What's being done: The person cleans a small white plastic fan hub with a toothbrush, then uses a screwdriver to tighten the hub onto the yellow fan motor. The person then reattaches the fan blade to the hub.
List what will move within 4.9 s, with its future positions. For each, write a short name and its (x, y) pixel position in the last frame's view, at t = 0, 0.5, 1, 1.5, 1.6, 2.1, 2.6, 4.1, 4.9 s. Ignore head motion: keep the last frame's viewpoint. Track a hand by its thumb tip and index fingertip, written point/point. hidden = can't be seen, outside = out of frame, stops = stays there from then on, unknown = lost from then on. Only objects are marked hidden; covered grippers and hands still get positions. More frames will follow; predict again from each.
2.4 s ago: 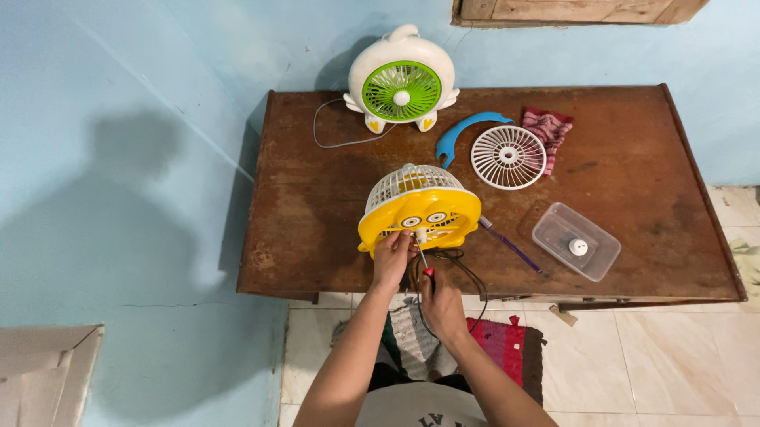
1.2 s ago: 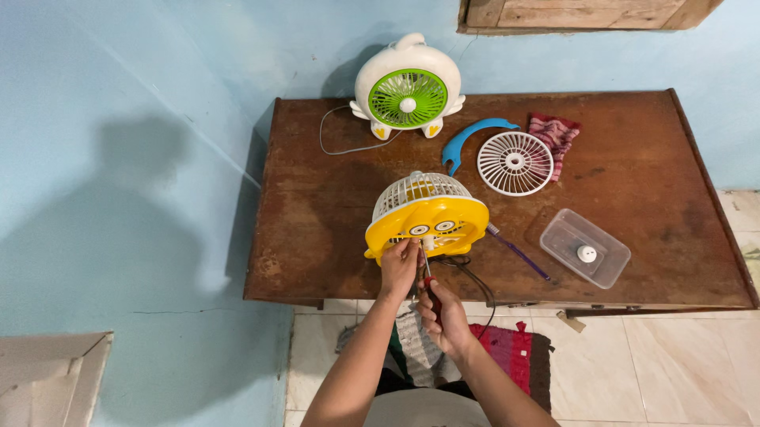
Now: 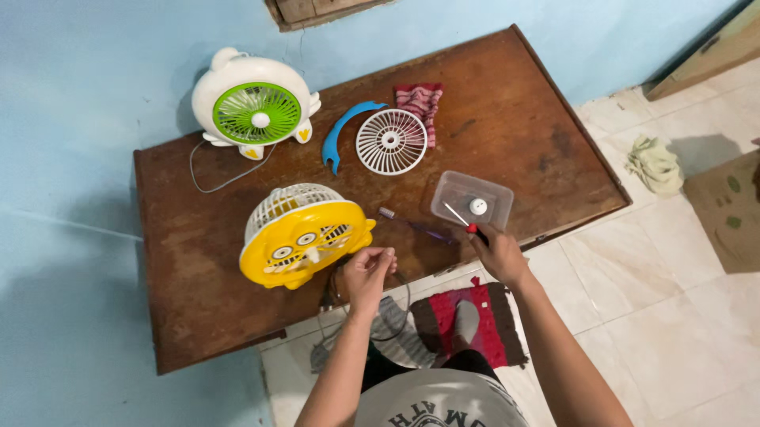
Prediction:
red and black screwdriver: (474, 230) (467, 211) stops
purple toothbrush: (418, 227) (410, 227) (417, 231) (356, 241) (338, 243) (344, 249) stops
left hand: (388, 251)/(391, 252) (435, 228)/(429, 229) (431, 247)/(425, 248) (325, 279)/(324, 273) (305, 270)/(306, 262) (296, 253)/(303, 249) (297, 253)/(300, 250) (290, 253)/(294, 249) (291, 256)/(287, 255)
right hand: (470, 235)/(473, 228) (468, 214)/(469, 201) (428, 222)/(424, 216) (351, 244)/(347, 246) (332, 249)/(331, 248) (329, 256)/(331, 252) stops

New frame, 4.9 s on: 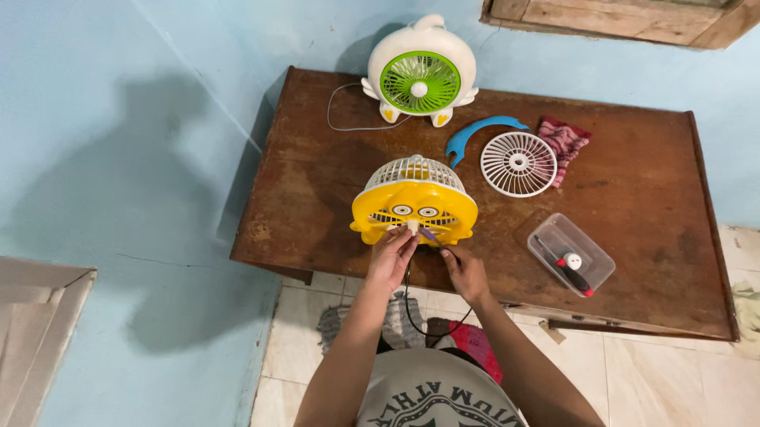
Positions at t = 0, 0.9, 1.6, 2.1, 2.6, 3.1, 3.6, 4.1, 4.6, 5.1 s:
purple toothbrush: (446, 250) (454, 258) (447, 255) (450, 256) (448, 252) (450, 257) (436, 270) (435, 274) (430, 267) (434, 267)
left hand: (407, 233)/(403, 231) (405, 237)/(409, 232) (409, 235)/(408, 232) (412, 232)/(410, 230) (415, 231)/(412, 231) (414, 230)/(412, 231) (417, 233)/(415, 235) stops
right hand: (444, 251)/(444, 245) (452, 258)/(452, 253) (446, 257)/(446, 250) (450, 260)/(452, 254) (450, 255)/(450, 250) (451, 260)/(451, 253) (435, 271)/(431, 275) (431, 273)/(434, 274) (429, 268)/(419, 275) (432, 267)/(423, 276)

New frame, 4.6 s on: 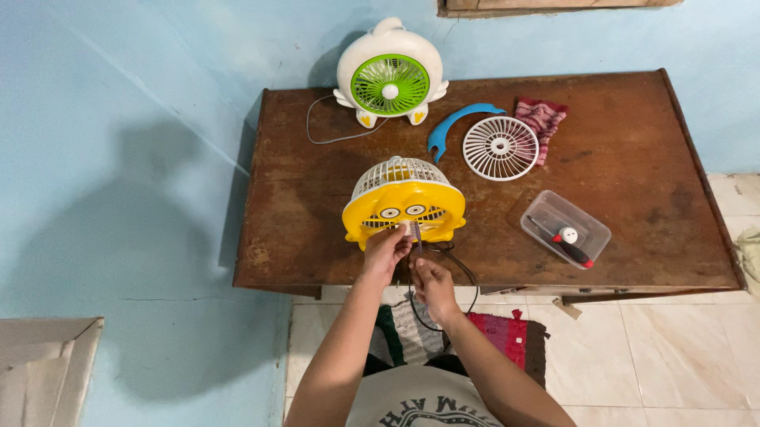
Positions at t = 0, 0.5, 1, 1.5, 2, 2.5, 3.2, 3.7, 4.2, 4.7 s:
purple toothbrush: (420, 260) (424, 259) (426, 261) (420, 270) (429, 264) (437, 255) (430, 262) (428, 269) stops

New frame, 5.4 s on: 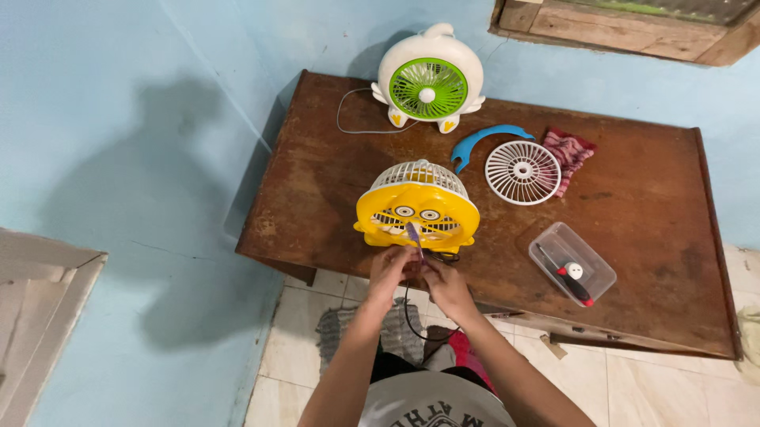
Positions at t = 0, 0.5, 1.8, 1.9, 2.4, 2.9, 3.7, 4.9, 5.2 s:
purple toothbrush: (423, 259) (383, 249) (388, 257) (394, 252) (388, 255) (391, 255) (373, 250) (400, 277) (397, 257)
left hand: (408, 248)/(414, 252) (386, 242)/(399, 247) (392, 257)/(397, 250) (397, 252)/(401, 244) (390, 256)/(395, 253) (396, 250)/(399, 248) (382, 248)/(381, 243) (403, 273)/(405, 269) (401, 252)/(408, 250)
right hand: (425, 268)/(419, 266) (430, 255)/(429, 252) (435, 226)/(426, 229) stops

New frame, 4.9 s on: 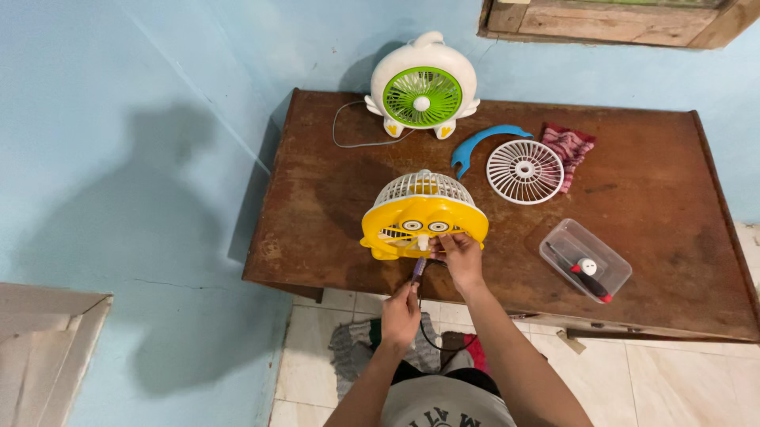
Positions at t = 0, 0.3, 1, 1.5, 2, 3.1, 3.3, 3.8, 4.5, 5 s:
purple toothbrush: (411, 288) (405, 268) (378, 272) (366, 265) (371, 260) (378, 258) (375, 259) (380, 258) (378, 283) (386, 271)
left hand: (414, 284)/(415, 279) (409, 263)/(415, 260) (392, 272)/(393, 263) (377, 262)/(378, 256) (380, 262)/(384, 255) (388, 261)/(391, 255) (389, 259)/(391, 253) (391, 261)/(392, 257) (385, 282)/(388, 283) (390, 270)/(391, 267)

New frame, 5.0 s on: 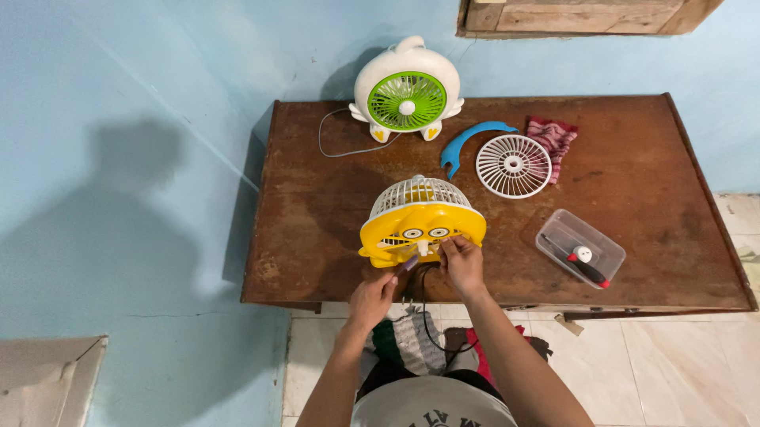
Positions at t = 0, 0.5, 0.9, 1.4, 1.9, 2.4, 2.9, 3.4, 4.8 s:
purple toothbrush: (391, 279) (398, 275) (395, 278) (394, 268) (410, 276) (401, 271) (396, 273) (394, 271) (370, 267)
left hand: (395, 278)/(395, 274) (401, 276)/(401, 270) (402, 281)/(403, 270) (396, 272)/(395, 263) (410, 278)/(418, 279) (402, 274)/(403, 270) (400, 273)/(402, 269) (398, 273)/(401, 271) (388, 267)/(388, 260)

